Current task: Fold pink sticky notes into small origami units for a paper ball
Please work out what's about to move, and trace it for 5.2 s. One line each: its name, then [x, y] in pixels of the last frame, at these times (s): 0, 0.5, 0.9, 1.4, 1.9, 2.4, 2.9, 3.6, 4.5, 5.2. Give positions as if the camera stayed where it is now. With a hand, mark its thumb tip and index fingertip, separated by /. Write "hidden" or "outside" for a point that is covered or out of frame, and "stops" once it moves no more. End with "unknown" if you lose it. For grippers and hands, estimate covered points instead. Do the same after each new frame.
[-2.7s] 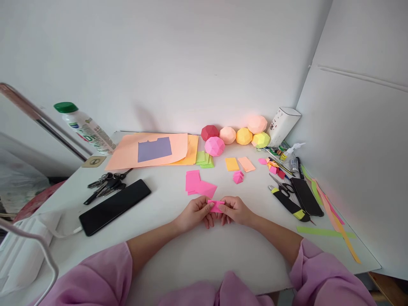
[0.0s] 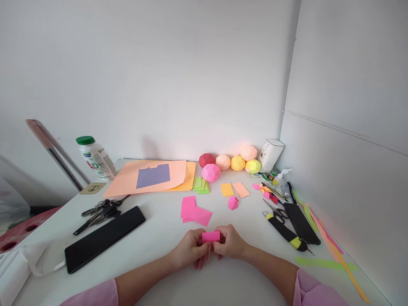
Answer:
pink sticky note: [211, 236] [209, 232] [213, 232] [213, 232] [214, 232] [210, 230] [209, 233] [211, 227] stops
left hand: [212, 246]/[209, 246] [211, 239]/[210, 243] [212, 244]/[209, 244] [209, 226]/[208, 236] [209, 226]/[208, 236] [212, 235]/[210, 233] [210, 227]/[209, 233] [213, 232]/[211, 235] [212, 231]/[211, 241] [212, 233]/[210, 239]
right hand: [215, 246]/[215, 244] [214, 235]/[215, 233] [215, 240]/[215, 242] [211, 238]/[214, 243] [211, 235]/[213, 244] [212, 235]/[209, 239] [211, 245]/[213, 226] [214, 231]/[212, 236] stops

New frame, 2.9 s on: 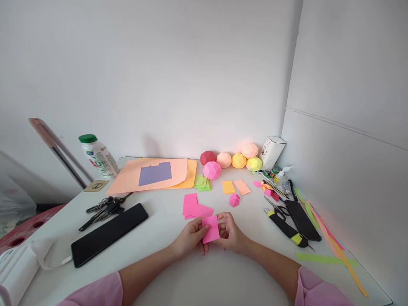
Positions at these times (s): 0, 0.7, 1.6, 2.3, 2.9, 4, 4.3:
left hand: [211, 223]/[211, 229] [214, 229]/[213, 231] [214, 227]/[212, 237] [214, 229]/[212, 236] [213, 228]/[210, 234] [213, 233]/[210, 239] [212, 240]/[209, 243]
right hand: [212, 241]/[214, 223] [216, 228]/[214, 232] [215, 228]/[215, 231] [215, 228]/[216, 231] [215, 226]/[216, 219] [212, 232]/[214, 237] [215, 239]/[214, 239]

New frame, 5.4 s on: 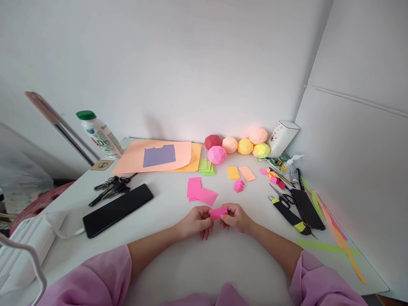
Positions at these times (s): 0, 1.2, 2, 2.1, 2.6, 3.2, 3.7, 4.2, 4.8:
left hand: [216, 220]/[214, 222] [216, 216]/[209, 217] [216, 213]/[212, 216] [216, 214]/[212, 217] [218, 215]/[214, 214] [214, 206]/[214, 210] [213, 204]/[210, 209] [212, 202]/[210, 207] [214, 207]/[214, 213]
right hand: [220, 217]/[219, 218] [221, 213]/[220, 214] [219, 213]/[218, 215] [220, 210]/[220, 214] [216, 217]/[222, 216] [219, 211]/[220, 221] [220, 212]/[220, 216] [219, 220]/[214, 208] [219, 215]/[219, 217]

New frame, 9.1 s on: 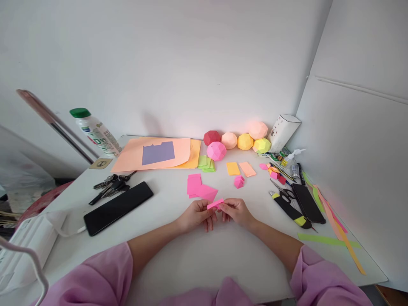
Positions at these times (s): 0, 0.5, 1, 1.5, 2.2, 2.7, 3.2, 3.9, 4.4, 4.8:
pink sticky note: [215, 205] [214, 205] [215, 204] [216, 208] [213, 205] [219, 200] [217, 203] [216, 201] [216, 208] [217, 214]
left hand: [218, 208]/[216, 213] [218, 209]/[214, 212] [218, 209]/[213, 212] [217, 216]/[214, 215] [217, 212]/[213, 212] [215, 205]/[211, 206] [216, 206]/[211, 202] [215, 206]/[209, 202] [214, 201]/[211, 213] [217, 207]/[217, 208]
right hand: [220, 204]/[219, 212] [218, 205]/[219, 213] [218, 206]/[218, 212] [218, 214]/[219, 214] [218, 210]/[217, 209] [221, 204]/[222, 208] [226, 204]/[229, 206] [222, 206]/[222, 204] [220, 207]/[222, 208] [218, 210]/[221, 211]

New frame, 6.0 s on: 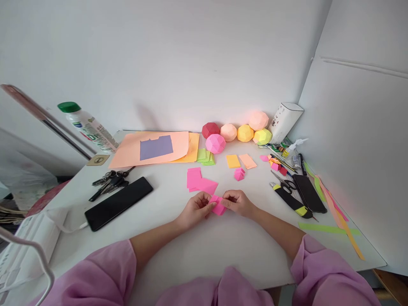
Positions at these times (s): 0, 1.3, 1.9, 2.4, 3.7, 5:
left hand: [216, 200]/[210, 202] [216, 206]/[221, 202] [218, 207]/[222, 207] [217, 206]/[219, 197] [217, 203]/[219, 203] [213, 201]/[211, 202]
right hand: [221, 202]/[225, 206] [221, 202]/[222, 201] [221, 202]/[222, 203] [224, 195]/[224, 199] [221, 202]/[216, 201] [220, 202]/[216, 202]

